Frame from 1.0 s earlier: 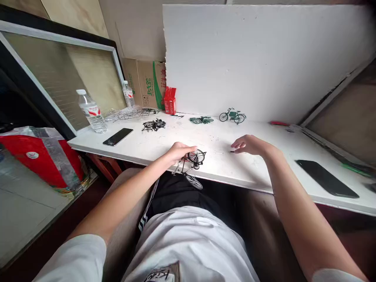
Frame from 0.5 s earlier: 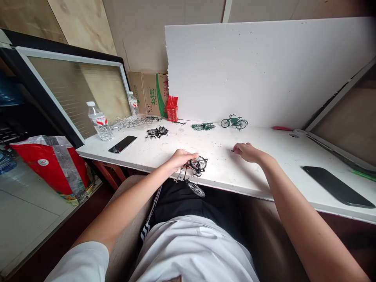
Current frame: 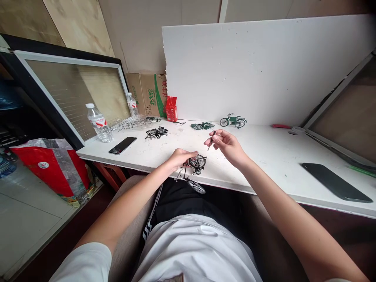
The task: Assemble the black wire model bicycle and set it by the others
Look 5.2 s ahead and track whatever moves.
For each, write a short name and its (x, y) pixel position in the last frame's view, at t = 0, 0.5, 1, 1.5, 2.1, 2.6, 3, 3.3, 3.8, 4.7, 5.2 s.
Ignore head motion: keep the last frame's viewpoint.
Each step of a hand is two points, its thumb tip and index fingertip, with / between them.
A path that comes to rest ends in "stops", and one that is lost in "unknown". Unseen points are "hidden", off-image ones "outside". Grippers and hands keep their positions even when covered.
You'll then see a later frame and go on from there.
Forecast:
small dark screwdriver: (211, 141) (206, 145) (202, 148) (203, 148) (202, 148) (202, 149) (202, 148) (202, 147) (206, 155) (214, 167) (217, 167)
right hand: (212, 135)/(211, 137) (208, 143)/(209, 141) (206, 144)/(208, 143) (206, 145)/(208, 144) (205, 146)/(207, 144) (204, 148)/(205, 144) (201, 151)/(201, 146) (201, 151)/(201, 145) unknown

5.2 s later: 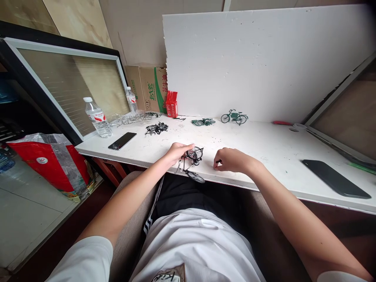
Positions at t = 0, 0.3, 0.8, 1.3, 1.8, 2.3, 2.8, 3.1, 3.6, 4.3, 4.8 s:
black wire model bicycle: (191, 162) (191, 163) (191, 163) (191, 163) (192, 163) (192, 164) (191, 167) (192, 166) (192, 166) (191, 165) (183, 155)
small dark screwdriver: (218, 163) (215, 163) (218, 161) (212, 164) (212, 160) (211, 155) (210, 151) (206, 150) (204, 151) (204, 150) (209, 152)
left hand: (198, 145)/(193, 150) (198, 144)/(193, 150) (198, 145)/(194, 151) (198, 145)/(194, 151) (198, 145)/(193, 151) (198, 145)/(193, 151) (200, 147)/(196, 154) (200, 147)/(196, 153) (198, 146)/(195, 153) (198, 145)/(194, 152) (189, 139)/(185, 144)
right hand: (221, 168)/(215, 169) (216, 168)/(212, 170) (216, 166)/(213, 167) (215, 166)/(212, 169) (213, 165)/(212, 169) (213, 165)/(212, 168) (205, 155)/(205, 155) (199, 151)/(200, 152) (197, 151)/(198, 153) (198, 150)/(198, 151) (204, 153)/(201, 154)

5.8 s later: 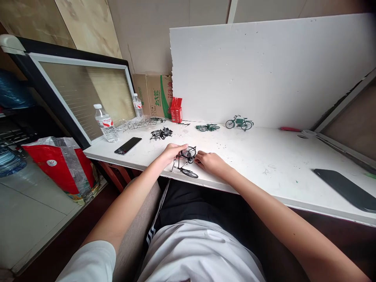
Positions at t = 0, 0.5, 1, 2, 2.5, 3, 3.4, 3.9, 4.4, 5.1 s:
black wire model bicycle: (185, 161) (186, 161) (187, 161) (183, 158) (183, 161) (187, 164) (191, 167) stops
right hand: (196, 161)/(197, 162) (202, 164)/(199, 166) (203, 163)/(199, 166) (203, 165)/(197, 167) (201, 164)/(201, 167) (203, 148)/(203, 152) (197, 152)/(196, 153) (196, 153)/(196, 154) (201, 159)/(197, 160) (204, 162)/(199, 163)

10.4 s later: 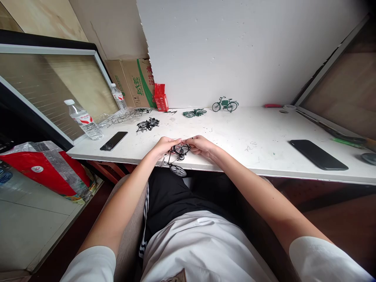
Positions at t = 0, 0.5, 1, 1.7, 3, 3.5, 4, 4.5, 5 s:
small dark screwdriver: hidden hidden hidden hidden hidden (200, 136) (190, 140) stops
right hand: (183, 143)/(191, 143) (184, 143)/(191, 143) (185, 142)/(189, 144) (189, 137)/(188, 139) (194, 156)/(197, 158) (194, 141)/(193, 142) (183, 141)/(185, 142) (183, 144)/(184, 144) (184, 145)/(184, 146)

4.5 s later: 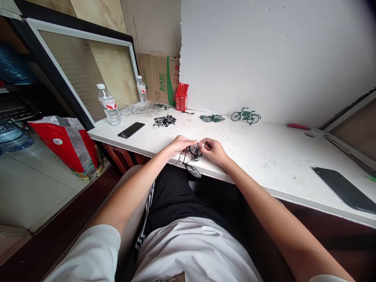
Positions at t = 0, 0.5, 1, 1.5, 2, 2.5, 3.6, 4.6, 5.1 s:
small dark screwdriver: (206, 146) (207, 147) (206, 147) (207, 147) (207, 148) (208, 147) (219, 160) hidden hidden
right hand: (199, 146)/(200, 147) (200, 148)/(199, 149) (200, 148)/(199, 149) (200, 148)/(200, 148) (200, 148)/(199, 148) (200, 147)/(199, 146) (213, 159)/(211, 162) (211, 157)/(212, 161) (209, 161)/(213, 165)

